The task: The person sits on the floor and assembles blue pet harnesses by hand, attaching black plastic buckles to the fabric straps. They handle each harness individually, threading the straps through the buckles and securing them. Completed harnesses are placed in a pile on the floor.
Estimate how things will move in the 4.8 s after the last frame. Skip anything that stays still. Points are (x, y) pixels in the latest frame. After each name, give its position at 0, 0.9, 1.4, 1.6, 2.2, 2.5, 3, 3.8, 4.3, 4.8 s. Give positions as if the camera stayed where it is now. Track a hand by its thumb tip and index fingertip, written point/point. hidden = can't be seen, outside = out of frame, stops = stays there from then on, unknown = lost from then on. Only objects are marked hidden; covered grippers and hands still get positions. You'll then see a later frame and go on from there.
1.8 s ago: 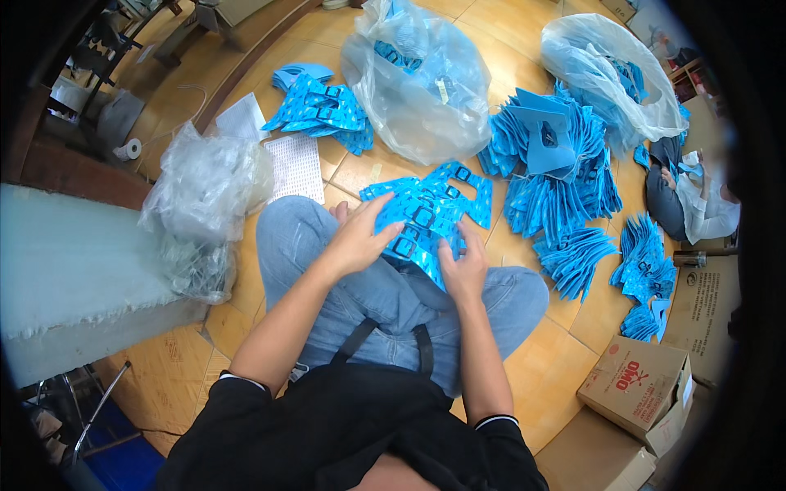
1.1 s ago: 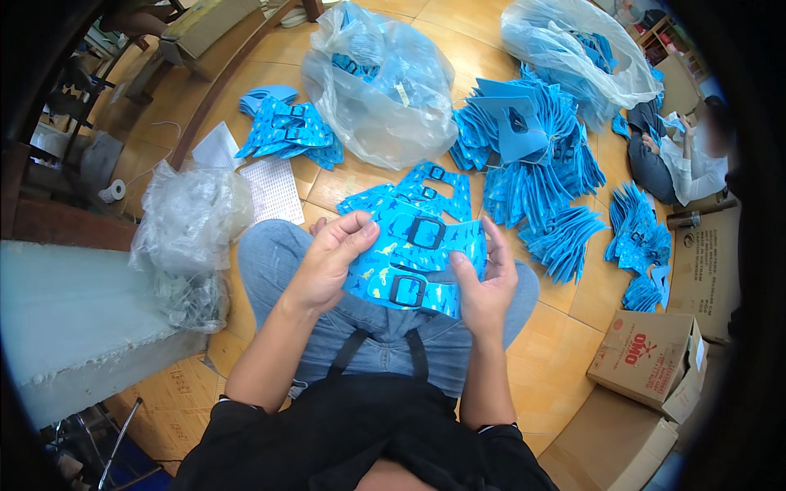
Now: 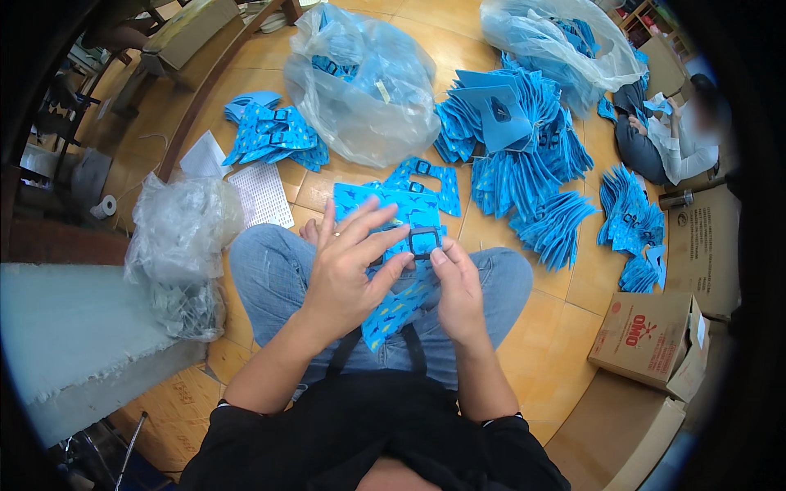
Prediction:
blue patterned harness with black buckles: (395, 248) (389, 224) (393, 220) (397, 222) (395, 220) (399, 216) (400, 216) (406, 216) (404, 225) (401, 219)
left hand: (405, 261)/(406, 233) (399, 253)/(388, 246) (399, 252)/(388, 249) (397, 253)/(387, 250) (405, 252)/(396, 249) (406, 250)/(396, 242) (410, 248)/(401, 243) (385, 231)/(376, 229) (387, 241)/(379, 231) (408, 254)/(409, 233)
right hand: (436, 250)/(418, 245) (416, 258)/(411, 239) (416, 259)/(416, 240) (425, 258)/(422, 239) (420, 262)/(419, 243) (424, 260)/(423, 237) (427, 258)/(423, 240) (435, 249)/(431, 228) (439, 244)/(434, 222) (425, 256)/(424, 241)

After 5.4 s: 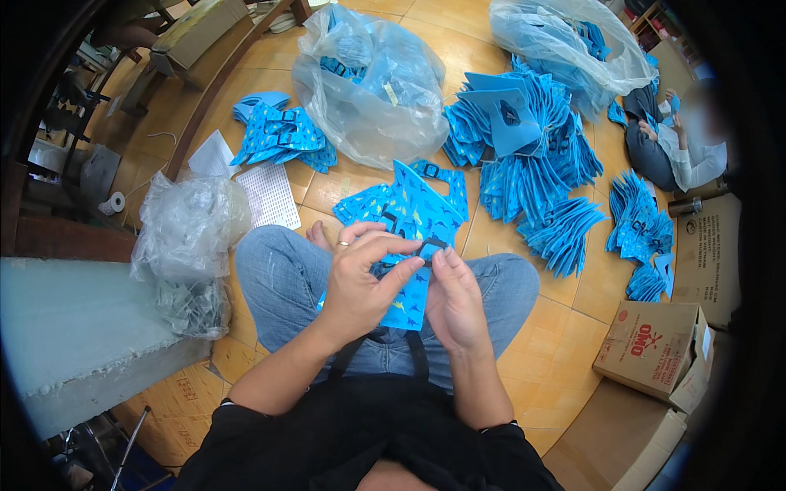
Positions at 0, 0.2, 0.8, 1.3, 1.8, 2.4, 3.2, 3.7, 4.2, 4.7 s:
blue patterned harness with black buckles: (409, 241) (407, 239) (413, 228) (415, 226) (414, 228) (409, 247) (421, 260) (424, 241) (446, 231) (433, 224)
left hand: (418, 267)/(414, 250) (414, 266)/(411, 248) (412, 262)/(407, 253) (413, 261)/(407, 253) (387, 232)/(378, 230) (377, 236)/(369, 205) (388, 245)/(383, 212) (360, 221)/(358, 214) (359, 232)/(361, 217) (361, 232)/(371, 225)
right hand: (440, 252)/(427, 241) (436, 255)/(423, 245) (428, 262)/(434, 244) (427, 267)/(435, 248) (434, 261)/(438, 235) (448, 248)/(443, 225) (448, 256)/(440, 230) (462, 249)/(452, 233) (481, 246)/(479, 238) (484, 244)/(476, 226)

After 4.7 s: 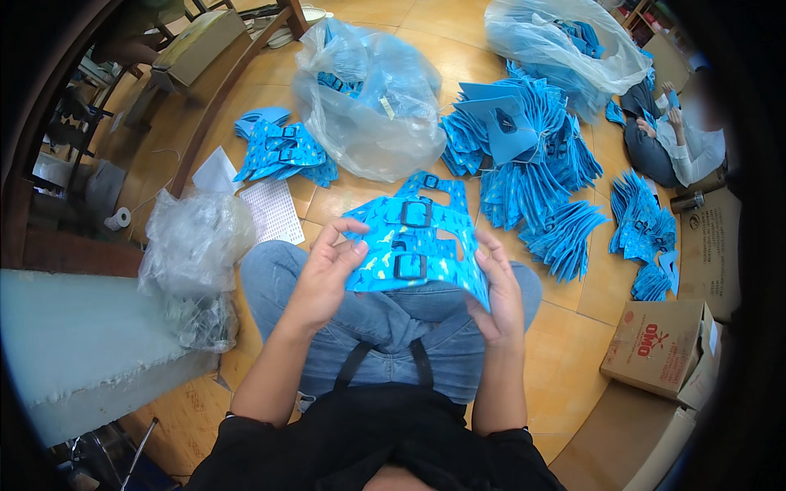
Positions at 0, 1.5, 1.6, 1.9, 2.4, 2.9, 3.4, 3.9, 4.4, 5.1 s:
blue patterned harness with black buckles: (415, 243) (439, 197) (439, 196) (432, 195) (432, 195) (432, 195) (432, 195) (432, 195) (432, 195) hidden
blue patterned harness with black buckles: (404, 235) (404, 235) (404, 235) (404, 235) (396, 249) (404, 266) (404, 259) (412, 243) (411, 218) (416, 222)
left hand: (361, 247)/(370, 239) (377, 275)/(376, 267) (376, 275)/(375, 266) (378, 261)/(368, 242) (367, 250)/(354, 232) (367, 228)/(370, 228) (348, 239)/(348, 227) (365, 247)/(366, 229) (311, 221)/(348, 219) (355, 246)/(355, 211)
right hand: (483, 253)/(475, 236) (470, 201)/(474, 203) (468, 201)/(473, 203) (462, 207)/(472, 203) (424, 248)/(440, 235) (455, 245)/(446, 243) (478, 245)/(483, 239) (488, 237)/(492, 231) (508, 239)/(466, 230) (482, 242)/(486, 219)

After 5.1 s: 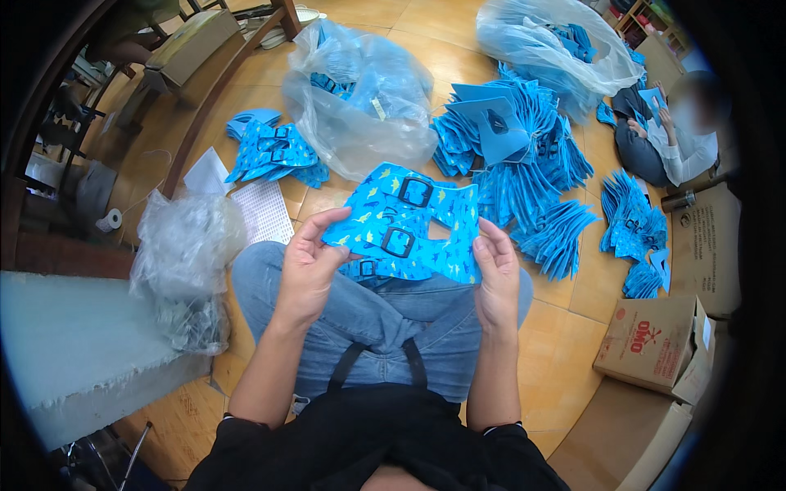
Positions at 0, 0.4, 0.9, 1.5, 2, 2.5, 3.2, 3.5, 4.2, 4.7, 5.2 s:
blue patterned harness with black buckles: (410, 221) (421, 192) (430, 194) stops
blue patterned harness with black buckles: (381, 266) (381, 266) (381, 266) (381, 266) (407, 247) (400, 230) (376, 234) (387, 234) (400, 244) (404, 227) (390, 197)
left hand: (348, 246)/(348, 211) (359, 243)/(352, 208) (378, 292)/(373, 234) (379, 287)/(385, 231) (374, 283)/(375, 232) (354, 228)/(341, 198) (339, 230)/(349, 217) (339, 236)/(353, 215) (359, 240)/(354, 213) (331, 237)/(344, 204) (331, 227)/(350, 203)
right hand: (474, 241)/(478, 219) (461, 213)/(468, 198) (460, 212)/(469, 199) (436, 212)/(434, 202) (427, 230)/(437, 218) (461, 239)/(458, 217) (476, 242)/(475, 217) (482, 243)/(480, 218) (472, 253)/(477, 232) (479, 248)/(468, 228) (503, 252)/(462, 226)

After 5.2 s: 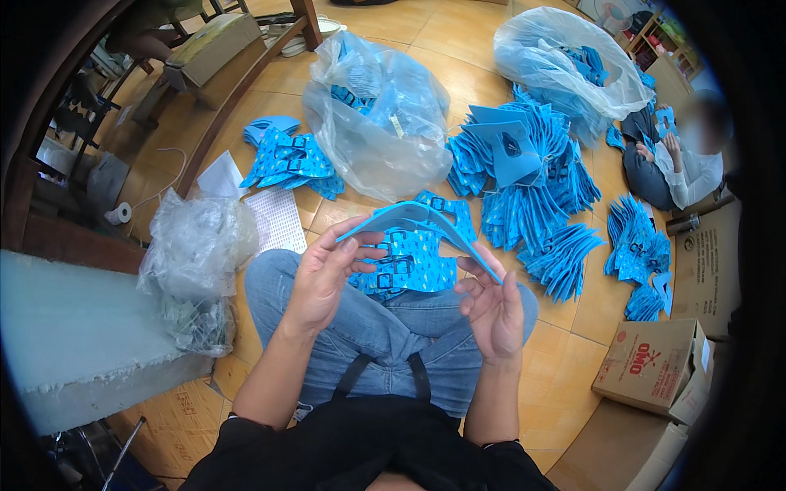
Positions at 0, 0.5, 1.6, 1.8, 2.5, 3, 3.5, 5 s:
blue patterned harness with black buckles: (418, 216) (418, 243) (447, 202) (447, 210) (446, 213) (454, 208) stops
blue patterned harness with black buckles: (408, 259) (408, 259) (408, 259) (408, 259) (408, 259) (408, 259) (407, 260) (434, 268)
left hand: (350, 240)/(368, 218) (364, 262)/(366, 231) (392, 285)/(381, 251) (393, 290)/(380, 246) (392, 292)/(383, 246) (393, 292)/(383, 247) (399, 292)/(387, 248) (372, 264)/(378, 247)
right hand: (513, 272)/(474, 246) (480, 276)/(484, 249) (475, 221)/(475, 216) (474, 225)/(476, 223) (445, 240)/(440, 218) (442, 234)/(449, 216) (418, 271)/(433, 254) (482, 282)/(494, 275)

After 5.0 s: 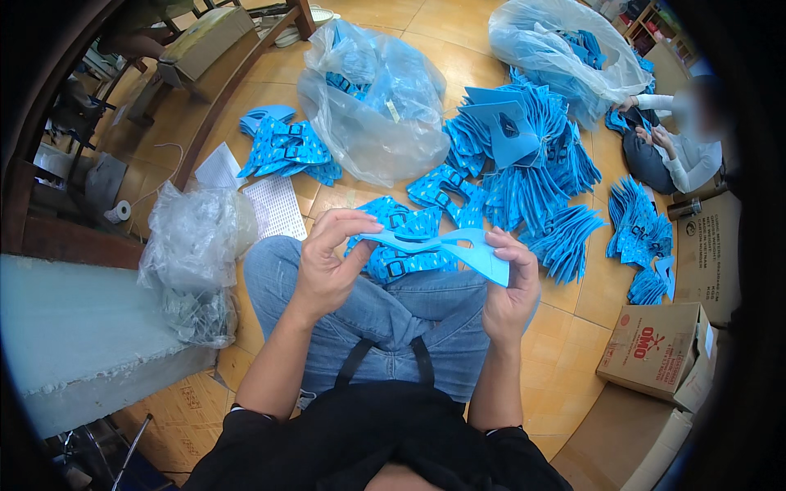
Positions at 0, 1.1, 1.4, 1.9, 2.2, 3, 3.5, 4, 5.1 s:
blue patterned harness with black buckles: (432, 245) (426, 222) (424, 222) (439, 192) (447, 196) stops
blue patterned harness with black buckles: (405, 259) (405, 259) (405, 259) (405, 259) (405, 259) (405, 259) (449, 230) (426, 236) (348, 236)
left hand: (371, 245)/(376, 228) (340, 222)/(363, 223) (365, 235)/(368, 215) (399, 204)/(396, 179) (419, 210)/(409, 184) (405, 279)/(399, 227) (406, 278)/(402, 229) (377, 243)/(366, 223) (372, 247)/(375, 227)
right hand: (483, 261)/(494, 254) (498, 247)/(482, 241) (494, 247)/(485, 232) (485, 211)/(483, 199) (474, 214)/(483, 206) (444, 219)/(453, 202) (435, 231)/(448, 216) (459, 242)/(453, 231) (484, 249)/(476, 233)

